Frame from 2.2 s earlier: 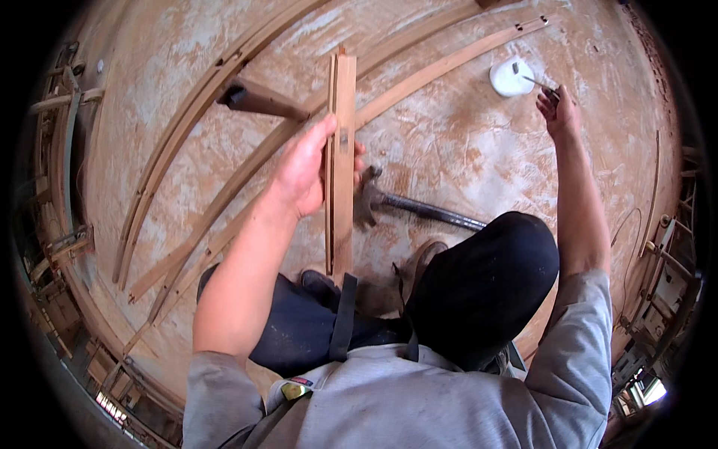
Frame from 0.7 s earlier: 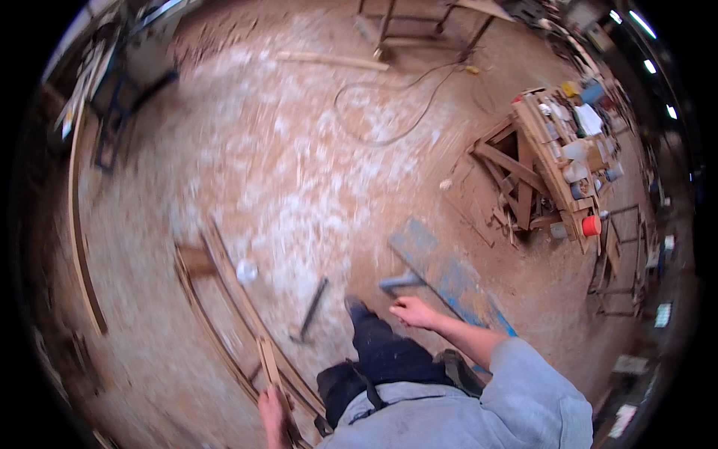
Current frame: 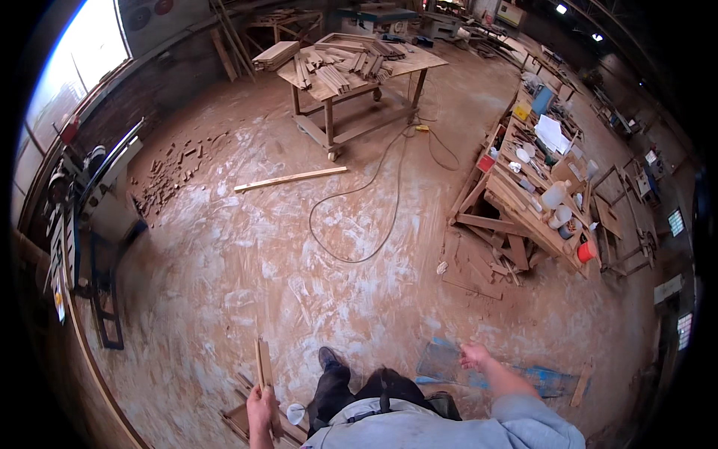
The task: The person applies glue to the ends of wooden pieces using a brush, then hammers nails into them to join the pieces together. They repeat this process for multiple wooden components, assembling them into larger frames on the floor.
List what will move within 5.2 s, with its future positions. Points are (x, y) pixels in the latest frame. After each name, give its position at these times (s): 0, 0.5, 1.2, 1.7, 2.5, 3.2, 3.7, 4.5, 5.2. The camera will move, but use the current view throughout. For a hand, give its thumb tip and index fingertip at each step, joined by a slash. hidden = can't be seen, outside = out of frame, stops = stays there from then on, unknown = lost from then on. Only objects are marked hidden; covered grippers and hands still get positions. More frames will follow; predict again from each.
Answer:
light grooved wooden rail: (266, 384) (288, 215) (331, 89) (339, 67) stops
left hand: (268, 387)/(269, 387) (292, 222)/(286, 219) (334, 87)/(331, 93) (341, 70)/(332, 72) (341, 72)/(334, 71) (374, 100)/(370, 103) (371, 113)/(367, 118) (378, 88)/(373, 89) (374, 76)/(370, 75)
right hand: (461, 344)/(460, 350) (441, 341)/(439, 347) (463, 202)/(459, 208) (451, 162)/(449, 170) (466, 115)/(467, 118) (423, 87)/(425, 90) (387, 74)/(389, 79) (410, 79)/(411, 84) (424, 86)/(425, 90)

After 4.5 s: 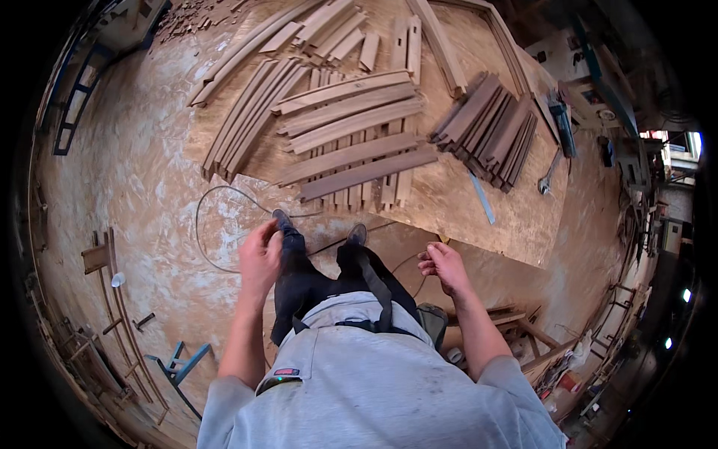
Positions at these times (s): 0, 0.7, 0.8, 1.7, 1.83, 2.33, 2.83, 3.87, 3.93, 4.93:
dark grooved wooden rail: (368, 174) (376, 169) (373, 172) (259, 255) (231, 257) (163, 283) (120, 303) (138, 331) (133, 333) (108, 308)
left hand: (279, 235)/(275, 222) (346, 184)/(346, 173) (345, 183)/(346, 177) (246, 281)/(233, 264) (228, 285)/(211, 270) (183, 304)/(176, 292) (132, 311)/(138, 308) (138, 341)/(142, 339) (132, 344)/(136, 340) (109, 309)/(113, 311)
right hand: (430, 246)/(423, 248) (441, 271)/(434, 274) (440, 269)/(434, 271) (303, 219)/(294, 215) (258, 221)/(249, 216) (138, 250)/(138, 244) (92, 268)/(94, 270) (111, 293)/(114, 289) (109, 294)/(112, 290) (129, 281)/(125, 281)

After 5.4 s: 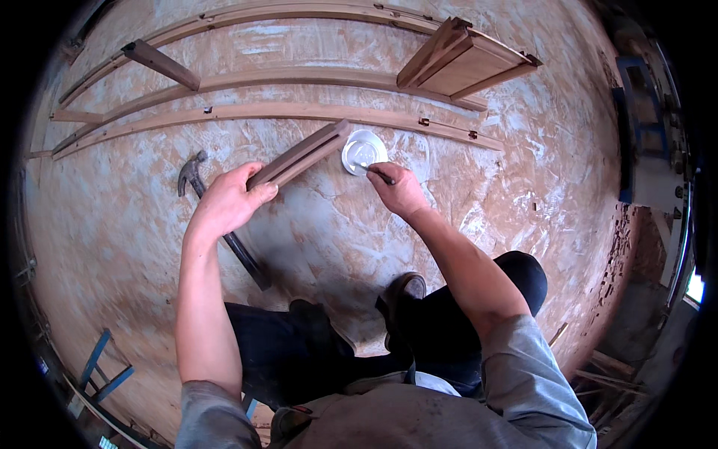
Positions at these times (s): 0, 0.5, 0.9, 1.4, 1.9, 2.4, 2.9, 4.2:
dark grooved wooden rail: (277, 171) (279, 162) (288, 165) (283, 161) (277, 161) (277, 148) (268, 158) (277, 172)
thin dark glue brush: (374, 172) (438, 157) (437, 165) (437, 167) (416, 166) (429, 144) (422, 150) (431, 157)
left hand: (271, 189)/(264, 170) (270, 171)/(267, 181) (284, 173)/(278, 180) (277, 169)/(273, 181) (270, 161)/(272, 177) (280, 166)/(272, 150) (269, 173)/(262, 160) (281, 191)/(272, 171)
right hand: (372, 172)/(373, 167) (471, 158)/(454, 158) (468, 164)/(447, 160) (457, 166)/(440, 157) (422, 188)/(419, 174) (466, 146)/(438, 142) (443, 145)/(425, 146) (458, 150)/(440, 150)

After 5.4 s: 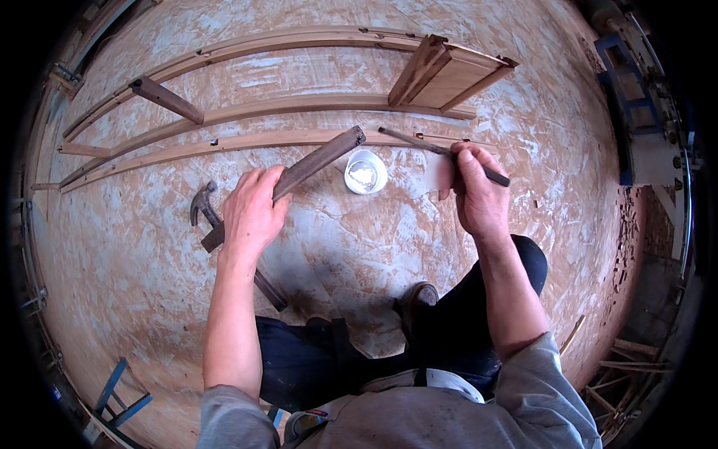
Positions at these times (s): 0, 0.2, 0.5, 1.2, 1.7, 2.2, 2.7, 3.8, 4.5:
dark grooved wooden rail: (285, 183) (283, 183) (281, 185) (291, 186) (294, 191) (303, 188) (310, 191) (268, 170) (274, 175)
thin dark glue brush: (440, 150) (431, 154) (434, 160) (444, 161) (450, 165) (407, 173) (391, 181) (383, 183) (427, 158)
left hand: (286, 198)/(280, 171) (282, 198)/(279, 169) (280, 199)/(282, 170) (286, 203)/(286, 175) (291, 210)/(290, 182) (310, 205)/(301, 184) (320, 204)/(308, 184) (262, 185)/(251, 166) (272, 189)/(265, 167)
right hand: (460, 151)/(445, 149) (454, 152)/(438, 151) (454, 155)/(440, 153) (476, 156)/(457, 155) (485, 163)/(465, 167) (414, 207)/(409, 177) (395, 215)/(389, 187) (382, 179)/(383, 182) (457, 154)/(440, 157)

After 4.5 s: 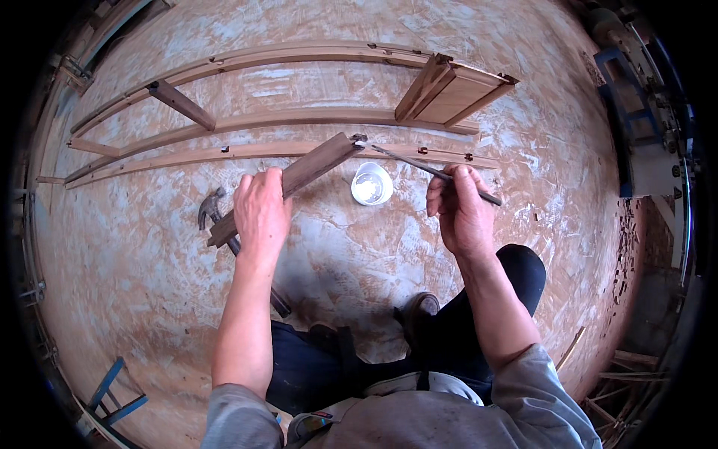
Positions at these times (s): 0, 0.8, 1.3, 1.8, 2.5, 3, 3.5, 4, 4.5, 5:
dark grooved wooden rail: (286, 183) (283, 190) (229, 164) (240, 188) (237, 192) (234, 196) (226, 194) (230, 195) (230, 192) (239, 182)
thin dark glue brush: (432, 171) (427, 181) (396, 182) (386, 193) (403, 211) (389, 232) (375, 257) (390, 236) (402, 215) (388, 195)
left hand: (283, 196)/(278, 175) (282, 201)/(279, 181) (245, 172)/(233, 166) (222, 172)/(228, 168) (201, 167)/(218, 174) (199, 170)/(215, 174) (199, 169)/(213, 174) (201, 167)/(216, 176) (206, 169)/(218, 173) (226, 171)/(229, 167)
right hand: (460, 167)/(445, 170) (430, 185)/(424, 183) (394, 183)/(393, 181) (389, 187)/(386, 190) (435, 193)/(422, 206) (396, 237)/(394, 238) (380, 276)/(372, 263) (397, 253)/(390, 246) (411, 210)/(400, 209) (394, 190)/(392, 190)

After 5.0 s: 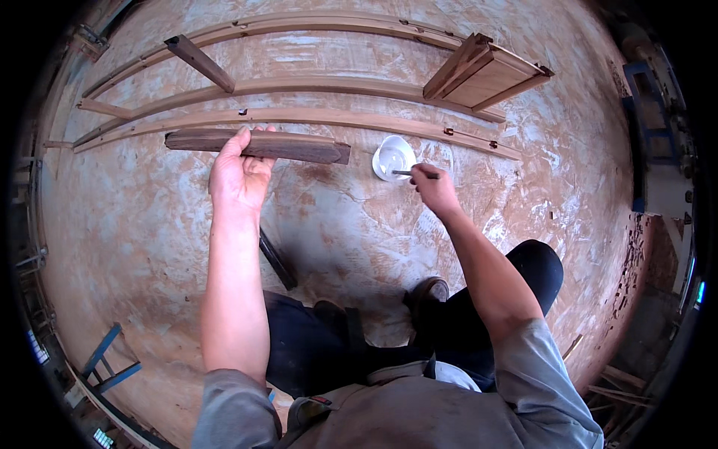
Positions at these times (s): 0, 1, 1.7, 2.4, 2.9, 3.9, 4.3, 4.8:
dark grooved wooden rail: (258, 144) (273, 140) (271, 142) (278, 144) (280, 145) (276, 144) (275, 140) (271, 141)
thin dark glue brush: (411, 173) (437, 167) (420, 188) (444, 162) (432, 168) (416, 198) (444, 171) (423, 186)
left hand: (245, 130)/(249, 128) (260, 123)/(263, 121) (255, 126)/(260, 126) (266, 125)/(268, 125) (268, 125)/(270, 125) (258, 125)/(263, 125) stops
right hand: (418, 168)/(415, 168) (455, 164)/(442, 163) (436, 181)/(424, 181) (482, 147)/(457, 157) (474, 144)/(447, 159) (423, 218)/(418, 206) (462, 176)/(441, 169) (443, 183)/(423, 180)

